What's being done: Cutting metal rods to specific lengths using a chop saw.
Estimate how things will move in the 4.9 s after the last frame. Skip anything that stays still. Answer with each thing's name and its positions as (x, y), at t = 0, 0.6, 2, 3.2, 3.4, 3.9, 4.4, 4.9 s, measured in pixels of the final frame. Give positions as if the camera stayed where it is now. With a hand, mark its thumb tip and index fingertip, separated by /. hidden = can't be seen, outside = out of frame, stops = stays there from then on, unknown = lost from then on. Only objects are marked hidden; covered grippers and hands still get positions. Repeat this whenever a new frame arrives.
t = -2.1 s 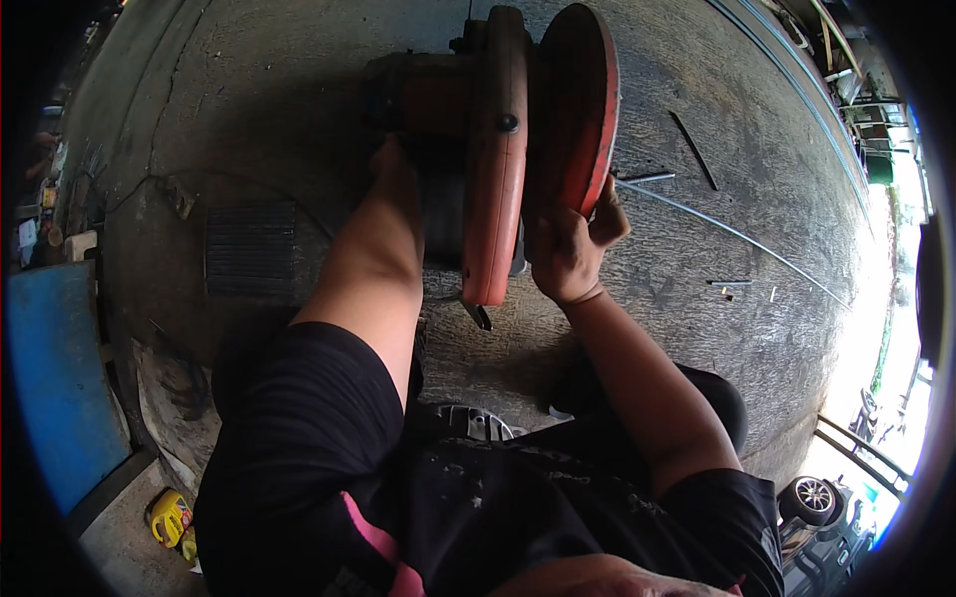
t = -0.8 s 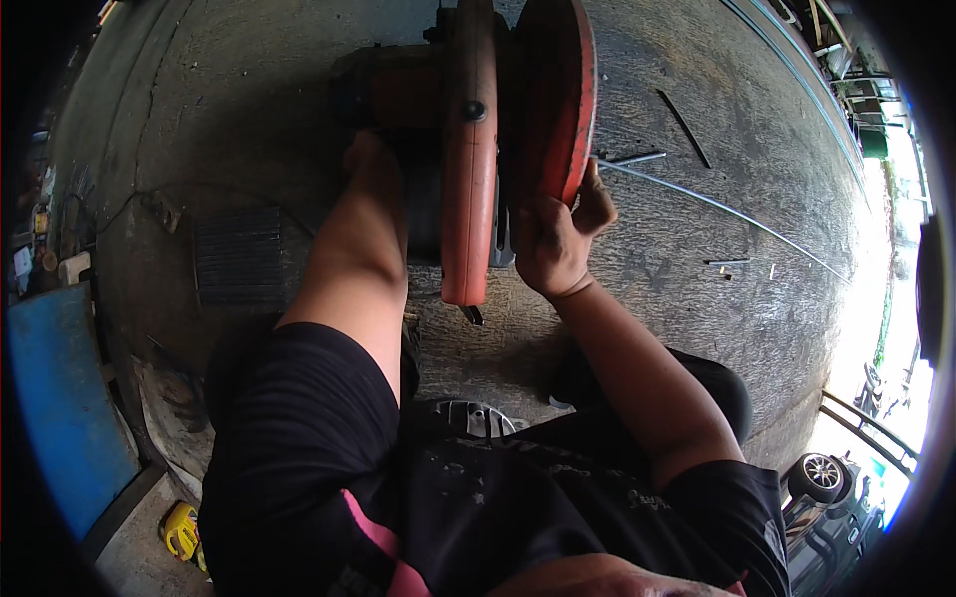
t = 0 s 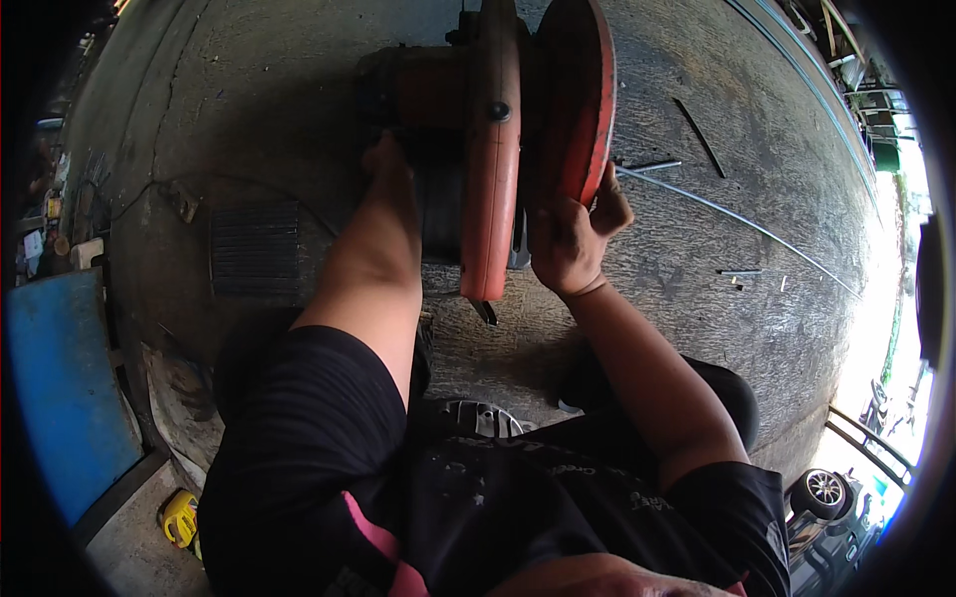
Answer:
red chop saw: (500, 115) (499, 115) (506, 86) (504, 104) stops
left hand: (389, 129)/(389, 136) (387, 127)/(366, 126) (384, 130)/(365, 126) (390, 129)/(372, 129) stops
right hand: (550, 216)/(544, 204) (551, 214)/(546, 202) (566, 177)/(562, 155) (552, 208)/(548, 198) stops

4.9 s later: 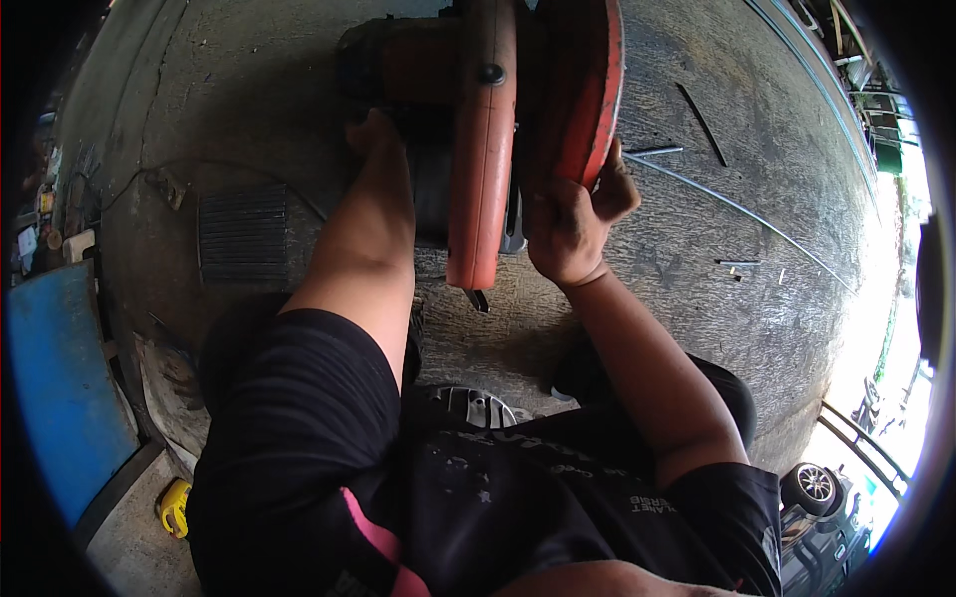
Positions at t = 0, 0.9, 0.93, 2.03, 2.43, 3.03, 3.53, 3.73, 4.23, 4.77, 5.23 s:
red chop saw: (491, 85) (489, 108) (489, 108) (492, 107) stops
left hand: (374, 113)/(358, 114) (377, 118)/(360, 115) (376, 116)/(359, 112) (389, 124)/(380, 128) (387, 123)/(385, 118) (386, 112)/(383, 118) (381, 110)/(384, 115) (386, 108)/(381, 120) (379, 109)/(386, 116) (380, 110)/(377, 120) (381, 108)/(379, 114)
right hand: (546, 197)/(540, 189) (536, 212)/(531, 206) (537, 212)/(531, 206) (541, 215)/(535, 204) (542, 213)/(535, 205) (538, 215)/(534, 202) stops

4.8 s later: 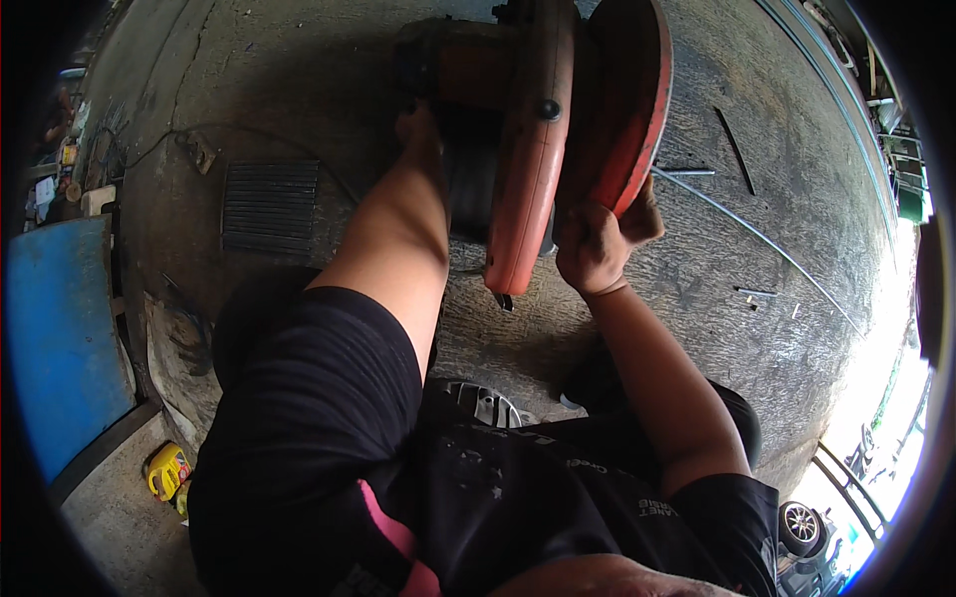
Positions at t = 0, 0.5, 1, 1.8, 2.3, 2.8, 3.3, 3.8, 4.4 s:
red chop saw: (547, 109) (548, 108) (545, 109) (540, 103) (540, 103) (551, 87) (542, 105) stops
left hand: (422, 98)/(417, 109) (424, 96)/(420, 103) (424, 98)/(420, 106) (419, 99)/(418, 107) (418, 96)/(434, 100) (429, 101)/(430, 109) stops
right hand: (578, 223)/(576, 205) (577, 221)/(575, 200) (578, 220)/(575, 203) (577, 215)/(573, 204) (575, 214)/(574, 204) (586, 203)/(586, 184) (577, 217)/(572, 206) stops

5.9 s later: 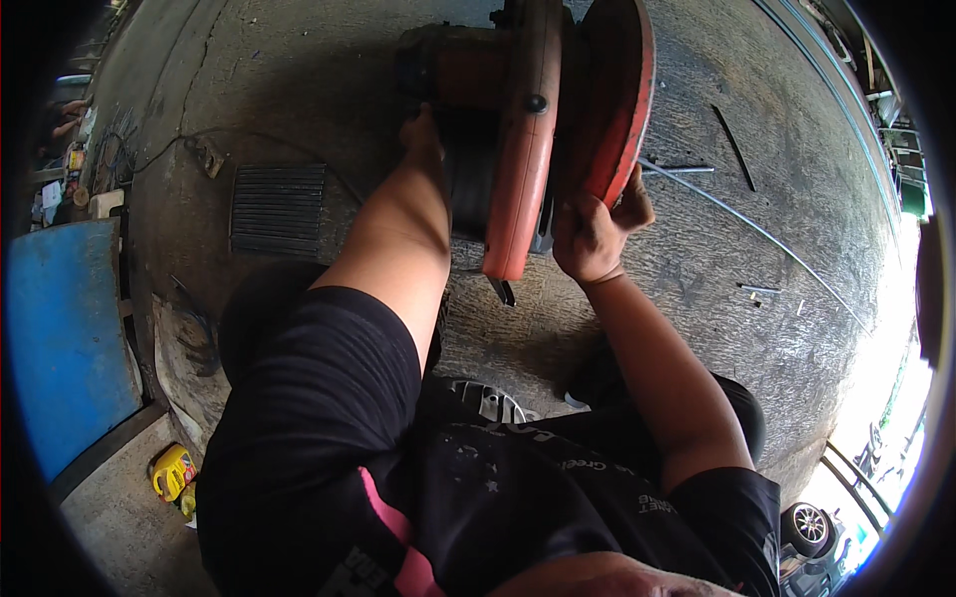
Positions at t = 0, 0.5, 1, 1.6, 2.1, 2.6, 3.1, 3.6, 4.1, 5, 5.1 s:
red chop saw: (535, 104) (536, 104) (538, 103) (539, 117) (544, 71) outside outside stops
short dark metal rod: hidden hidden hidden hidden hidden (392, 118) (411, 82) (498, 96) (354, 86) (395, 147) (395, 147)
left hand: (423, 101)/(427, 113) (427, 102)/(428, 116) (409, 106)/(414, 117) (417, 114)/(419, 118) (414, 129)/(416, 123) (348, 120)/(357, 113) (334, 88)/(342, 66) (471, 65)/(489, 61) (368, 67)/(362, 72) (391, 164)/(382, 163) (390, 163)/(381, 162)
right hand: (573, 211)/(569, 201) (573, 211)/(569, 199) (573, 212)/(570, 198) (574, 224)/(570, 208) (604, 154)/(605, 132) outside (519, 129)/(494, 140) (612, 80)/(572, 87) (442, 213)/(454, 217) (456, 227)/(462, 224) (466, 241)/(470, 232)

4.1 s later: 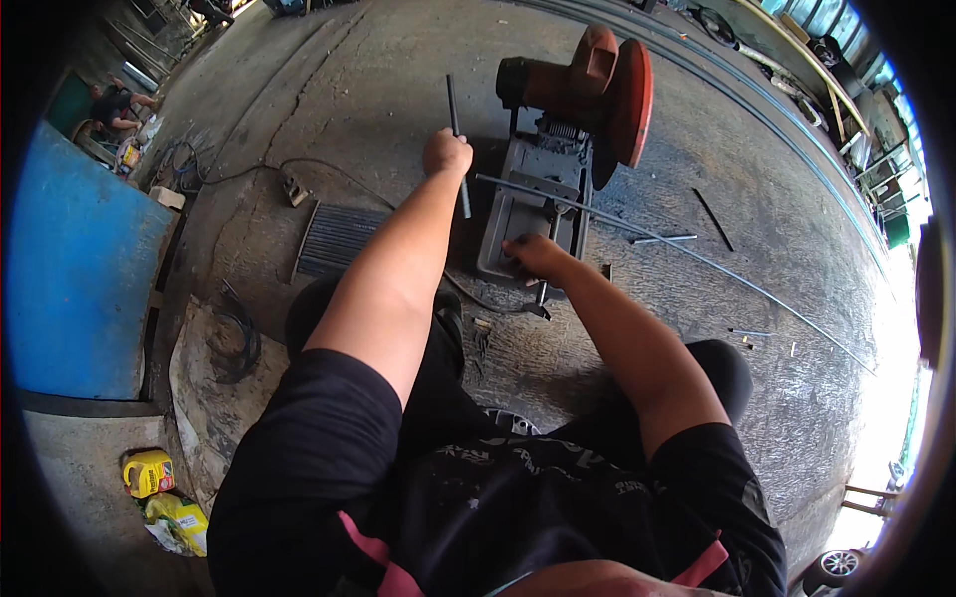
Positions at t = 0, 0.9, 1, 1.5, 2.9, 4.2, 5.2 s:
short dark metal rod: (457, 146) (455, 215) (456, 214) (455, 225) stops
left hand: (464, 138)/(456, 142) (449, 228)/(441, 228) (450, 227)/(442, 226) (494, 273)/(486, 277) (500, 292)/(506, 302) (515, 307)/(519, 314) (508, 303)/(511, 310)
right hand: (504, 242)/(508, 252) (507, 264)/(510, 265) (513, 275)/(515, 272) (550, 320)/(544, 293) (569, 324)/(558, 298) (572, 353)/(569, 340) (579, 327)/(577, 308)

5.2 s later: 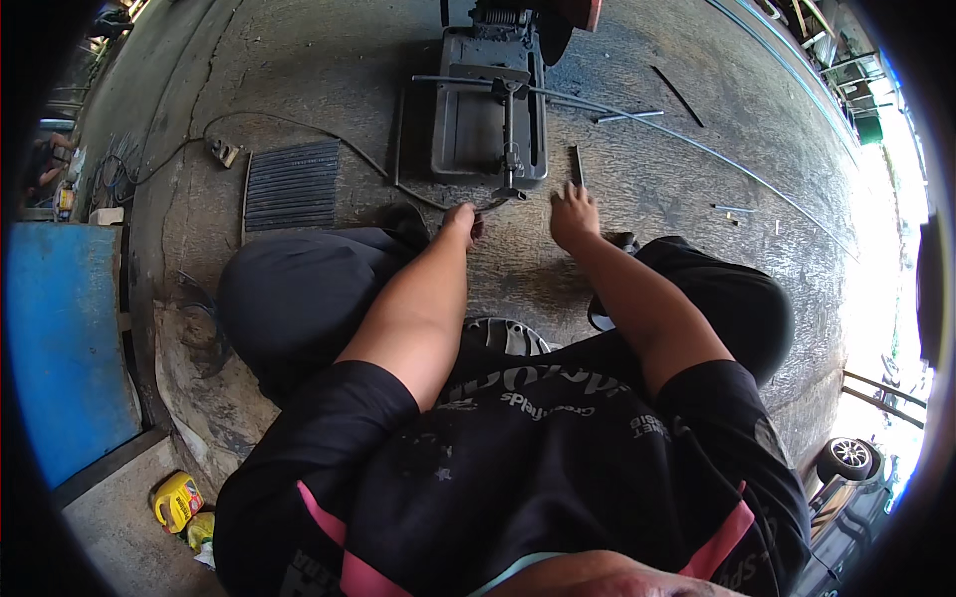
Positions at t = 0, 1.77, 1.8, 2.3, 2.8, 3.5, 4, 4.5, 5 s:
metal vise crank handle: (511, 194) (505, 193) (505, 192) (521, 176) (511, 177) (506, 194) (497, 192) (501, 190) (510, 193)
left hand: (474, 204)/(479, 210) (479, 196)/(485, 205) (477, 195)/(485, 205) (498, 186)/(500, 192) (493, 210)/(495, 213) (485, 212)/(484, 216) (486, 203)/(487, 208) (498, 192)/(508, 213) (486, 215)/(484, 219)
right hand: (556, 214)/(550, 194) (539, 219)/(532, 203) (549, 222)/(545, 208) (539, 193)/(526, 163) (547, 202)/(530, 163) (540, 226)/(528, 198) (518, 212)/(494, 181) (532, 202)/(517, 169) (552, 226)/(537, 200)

